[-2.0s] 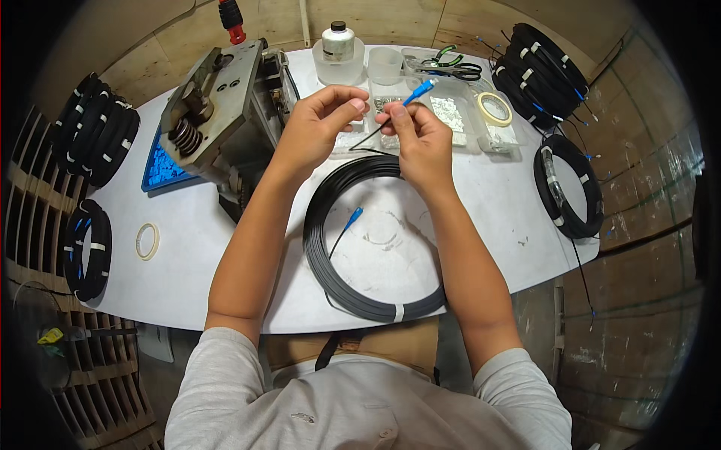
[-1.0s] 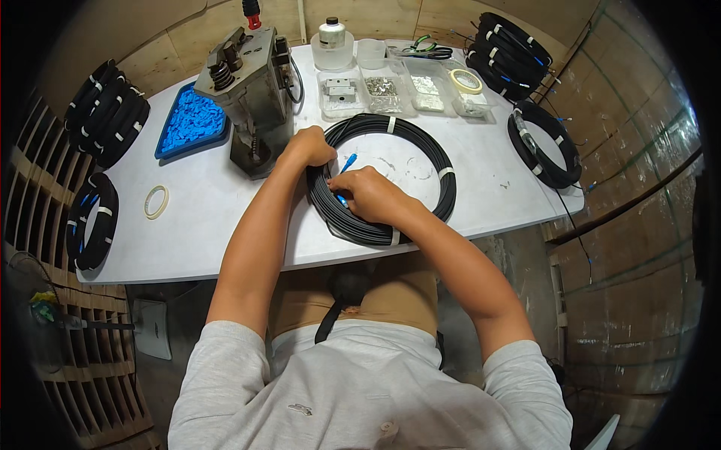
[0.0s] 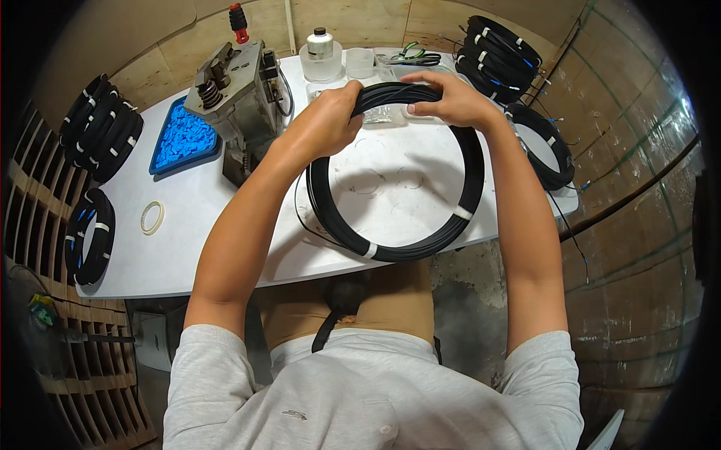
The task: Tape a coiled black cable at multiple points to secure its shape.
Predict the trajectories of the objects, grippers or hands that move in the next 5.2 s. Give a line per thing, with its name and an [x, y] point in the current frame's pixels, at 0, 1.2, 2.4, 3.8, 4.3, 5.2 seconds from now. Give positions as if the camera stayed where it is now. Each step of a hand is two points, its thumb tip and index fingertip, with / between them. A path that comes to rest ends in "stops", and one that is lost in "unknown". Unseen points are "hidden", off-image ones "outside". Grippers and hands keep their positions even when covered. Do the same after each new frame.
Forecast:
coiled black cable with blue connectors: [395, 172] [415, 145] [420, 117] [416, 116] [417, 117] [422, 116]
left hand: [360, 116]/[356, 98] [323, 110]/[296, 93] [378, 99]/[370, 79] [409, 115]/[388, 59] [386, 77]/[389, 55] [403, 76]/[402, 64]
right hand: [411, 113]/[403, 82] [456, 96]/[460, 87] [464, 95]/[471, 87] [463, 96]/[469, 86] [459, 101]/[469, 91] [443, 91]/[458, 52]

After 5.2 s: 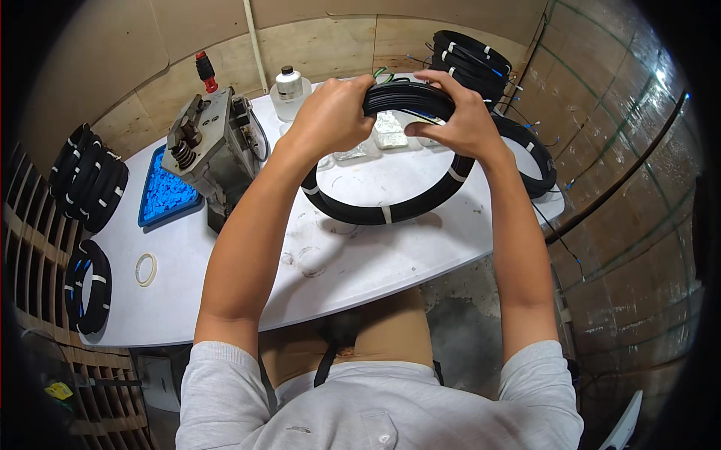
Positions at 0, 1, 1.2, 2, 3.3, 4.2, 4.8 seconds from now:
coiled black cable with blue connectors: [389, 153] [386, 153] [387, 153] [385, 153] [373, 150] stops
left hand: [366, 113]/[364, 100] [339, 131]/[324, 117] [338, 131]/[326, 118] [343, 130]/[332, 118] [333, 116]/[326, 110] [341, 114]/[330, 104] [344, 113]/[329, 107]
right hand: [407, 123]/[419, 79] [405, 111]/[399, 91] [407, 111]/[403, 91] [408, 112]/[403, 89] [457, 125]/[436, 123] [457, 135]/[439, 123] [447, 126]/[435, 122]

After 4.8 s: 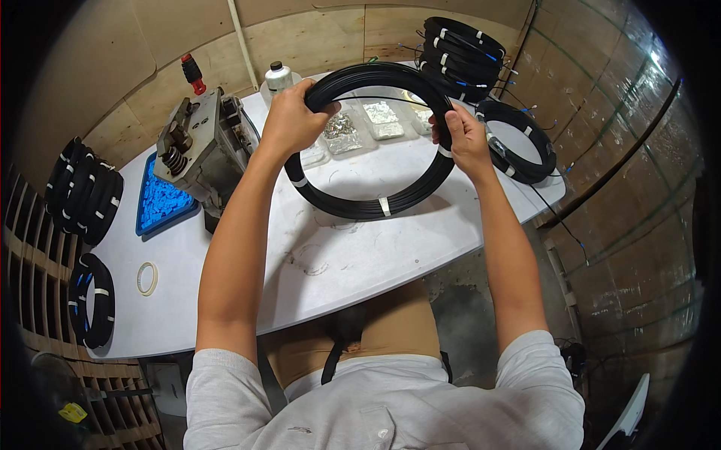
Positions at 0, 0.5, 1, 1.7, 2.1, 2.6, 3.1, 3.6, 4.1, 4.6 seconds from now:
coiled black cable with blue connectors: [371, 141] [380, 142] [387, 143] [389, 143] [385, 144] [382, 143] [385, 144] [387, 143] [386, 146] [382, 146]
left hand: [338, 105]/[323, 99] [355, 104]/[338, 99] [357, 112]/[345, 104] [355, 114]/[348, 101] [348, 113]/[341, 104] [345, 109]/[338, 102] [354, 111]/[344, 93] [337, 120]/[321, 113] [348, 124]/[330, 115] [354, 111]/[344, 95]
right hand: [445, 113]/[433, 109] [414, 105]/[407, 63] [416, 101]/[406, 78] [409, 113]/[401, 79] [408, 117]/[399, 80] [412, 115]/[408, 79] [398, 97]/[390, 79] [406, 95]/[391, 75] [407, 101]/[393, 77] [397, 100]/[384, 79]

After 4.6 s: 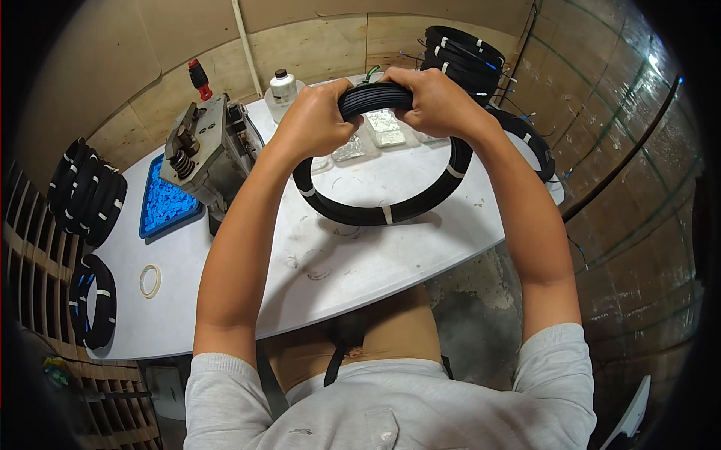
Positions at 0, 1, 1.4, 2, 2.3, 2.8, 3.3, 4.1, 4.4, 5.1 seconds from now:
left hand: [356, 120]/[346, 103] [364, 111]/[357, 101] [368, 108]/[359, 98] [366, 111]/[356, 101] [362, 111]/[352, 103] [368, 113]/[363, 103] [381, 110]/[381, 90] [381, 118]/[386, 82] [383, 112]/[380, 85] [374, 106]/[364, 96]
right hand: [398, 109]/[385, 89] [404, 121]/[398, 102] [401, 121]/[397, 102] [414, 96]/[416, 106] [397, 113]/[403, 81] [398, 123]/[391, 102] [408, 113]/[395, 90] [412, 119]/[392, 92] [409, 117]/[385, 88] [400, 111]/[385, 93]

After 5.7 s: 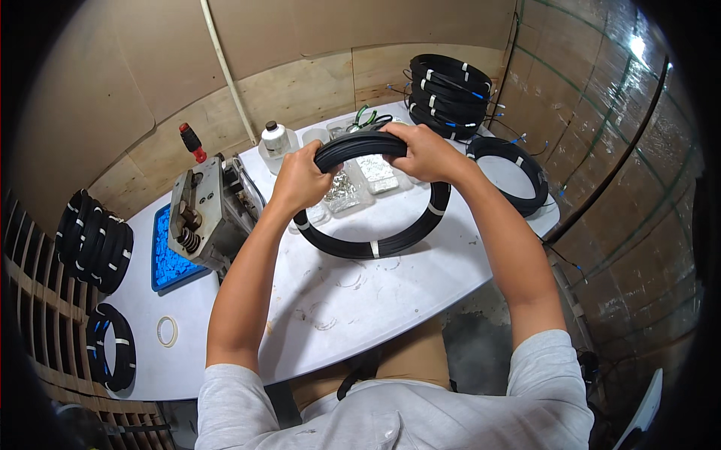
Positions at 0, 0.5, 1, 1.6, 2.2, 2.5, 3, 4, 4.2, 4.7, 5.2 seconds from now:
roll of cream masking tape: hidden hidden hidden hidden hidden hidden [411, 148] [372, 106] [381, 101] stops
left hand: [341, 167]/[322, 165] [354, 161]/[345, 148] [362, 167]/[346, 151] [358, 148]/[347, 139] [354, 150]/[345, 140] [353, 154]/[344, 143] [337, 187]/[341, 168] [400, 155]/[353, 104] [392, 148]/[354, 110] stops
right hand: [389, 158]/[381, 142] [386, 161]/[378, 144] [386, 158]/[378, 143] [379, 150]/[371, 134] [380, 150]/[372, 135] [381, 150]/[376, 135] [431, 164]/[419, 157] [390, 123]/[387, 115] [388, 130]/[386, 116] [389, 129]/[386, 117] [382, 125]/[384, 116]

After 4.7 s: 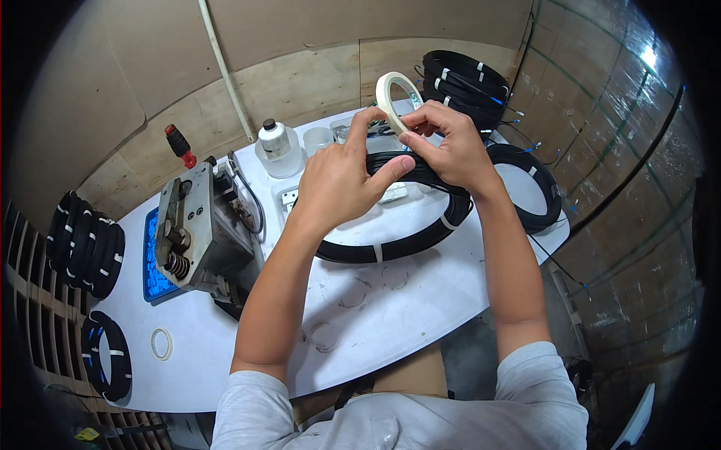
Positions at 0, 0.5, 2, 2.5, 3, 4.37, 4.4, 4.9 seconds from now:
roll of cream masking tape: [400, 102] [397, 100] [396, 98] [399, 100] [407, 101] [422, 111] [422, 111] [410, 96]
left hand: [412, 163]/[375, 117] [405, 160]/[370, 115] [400, 155]/[368, 112] [407, 166]/[375, 122] [412, 158]/[381, 110] [396, 136]/[380, 126] [396, 136]/[379, 127] [383, 142]/[375, 136]
right hand: [405, 139]/[402, 124] [397, 133]/[399, 122] [394, 131]/[393, 121] [399, 133]/[400, 123] [406, 133]/[402, 121] [425, 143]/[417, 131] [424, 143]/[417, 132] [415, 130]/[410, 119]

